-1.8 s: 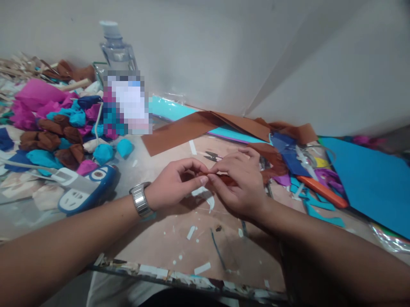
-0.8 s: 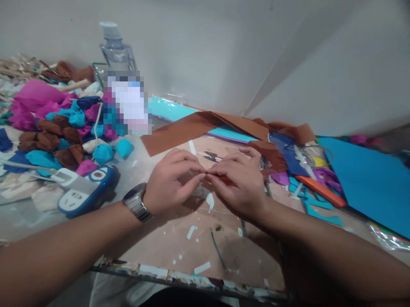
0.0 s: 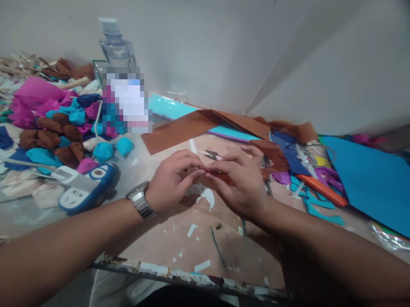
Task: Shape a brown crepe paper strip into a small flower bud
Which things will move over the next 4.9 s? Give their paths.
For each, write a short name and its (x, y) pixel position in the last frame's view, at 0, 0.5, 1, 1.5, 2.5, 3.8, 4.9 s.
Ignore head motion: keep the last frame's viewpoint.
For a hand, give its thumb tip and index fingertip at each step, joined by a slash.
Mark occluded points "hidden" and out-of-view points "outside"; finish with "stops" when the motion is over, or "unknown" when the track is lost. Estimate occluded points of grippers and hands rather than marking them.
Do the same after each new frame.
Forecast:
brown crepe paper strip: (273, 157) (274, 157) (272, 155) (271, 160) (271, 163) (271, 165) (268, 175)
left hand: (206, 171)/(207, 171) (205, 171)/(205, 176) (208, 171)/(205, 176) (211, 180)/(208, 170) (204, 179)/(210, 168) (206, 180)/(205, 180) (209, 178)/(205, 179)
right hand: (205, 173)/(207, 168) (207, 172)/(209, 171) (208, 172)/(208, 174) (211, 170)/(211, 171) (211, 170)/(213, 172) stops

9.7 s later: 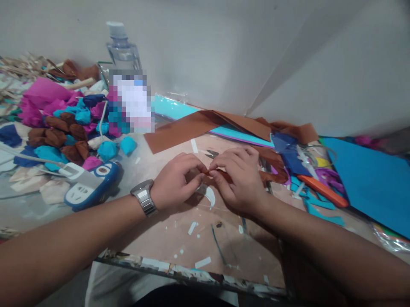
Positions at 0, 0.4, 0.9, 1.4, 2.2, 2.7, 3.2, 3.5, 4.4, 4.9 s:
brown crepe paper strip: (272, 167) (273, 168) (272, 167) (272, 168) (271, 175) (270, 182) (271, 183) (271, 184) (273, 187) (274, 187)
left hand: (205, 175)/(206, 176) (206, 171)/(207, 171) (206, 169)/(208, 171) (206, 170)/(207, 175) (207, 181)/(210, 173) (197, 180)/(206, 177) (206, 171)/(206, 166) (204, 171)/(205, 165) (208, 174)/(209, 166) (209, 174)/(211, 165)

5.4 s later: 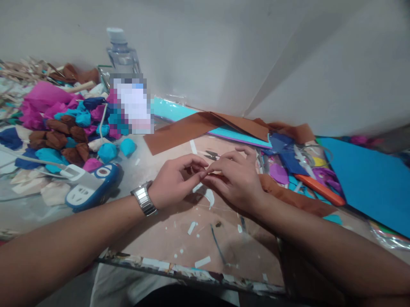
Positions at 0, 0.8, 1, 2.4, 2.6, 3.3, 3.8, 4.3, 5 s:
left hand: (208, 174)/(210, 168) (207, 168)/(204, 161) (208, 168)/(204, 161) (207, 174)/(208, 168) (204, 176)/(208, 167) (205, 170)/(207, 165) (204, 168)/(205, 166) (210, 170)/(203, 167) (210, 179)/(209, 170)
right hand: (205, 175)/(207, 173) (205, 173)/(209, 170) (205, 173)/(210, 171) (207, 173)/(210, 173) (205, 174)/(209, 174) (207, 173)/(209, 172) (208, 173)/(209, 173) (209, 174)/(206, 172) (214, 169)/(215, 170)

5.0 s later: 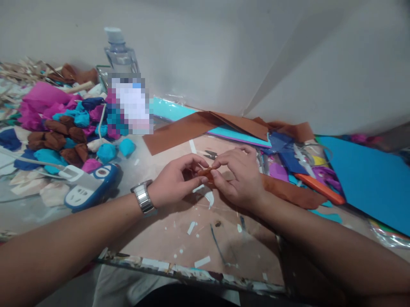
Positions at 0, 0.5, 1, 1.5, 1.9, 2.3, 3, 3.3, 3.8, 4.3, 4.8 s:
left hand: (209, 179)/(209, 170) (203, 179)/(208, 168) (203, 175)/(207, 166) (205, 171)/(205, 165) stops
right hand: (214, 169)/(214, 169) (208, 171)/(208, 171) (209, 170)/(207, 171) (206, 172)/(206, 169) (209, 171)/(209, 172) (210, 170)/(209, 171) (209, 171)/(210, 171) (209, 170)/(210, 172) (207, 171)/(209, 170) stops

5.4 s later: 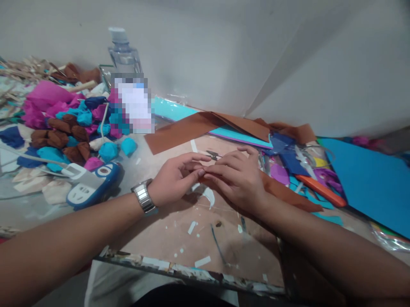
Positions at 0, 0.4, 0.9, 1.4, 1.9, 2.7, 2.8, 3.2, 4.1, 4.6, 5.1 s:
left hand: (209, 171)/(212, 160) (208, 172)/(209, 162) (210, 174)/(213, 166) (207, 170)/(210, 169) (207, 171)/(210, 171) (207, 173)/(210, 168) (205, 173)/(210, 159) (207, 174)/(209, 155) (210, 164)/(199, 168) (208, 166)/(200, 169) (207, 172)/(205, 162)
right hand: (206, 175)/(205, 172) (208, 172)/(210, 171) (205, 175)/(211, 173) (208, 173)/(213, 172) (210, 172)/(212, 173) (210, 171)/(211, 171) (210, 171)/(207, 168) (209, 173)/(203, 170) (216, 164)/(212, 163) (221, 161)/(217, 159) (208, 172)/(204, 170)

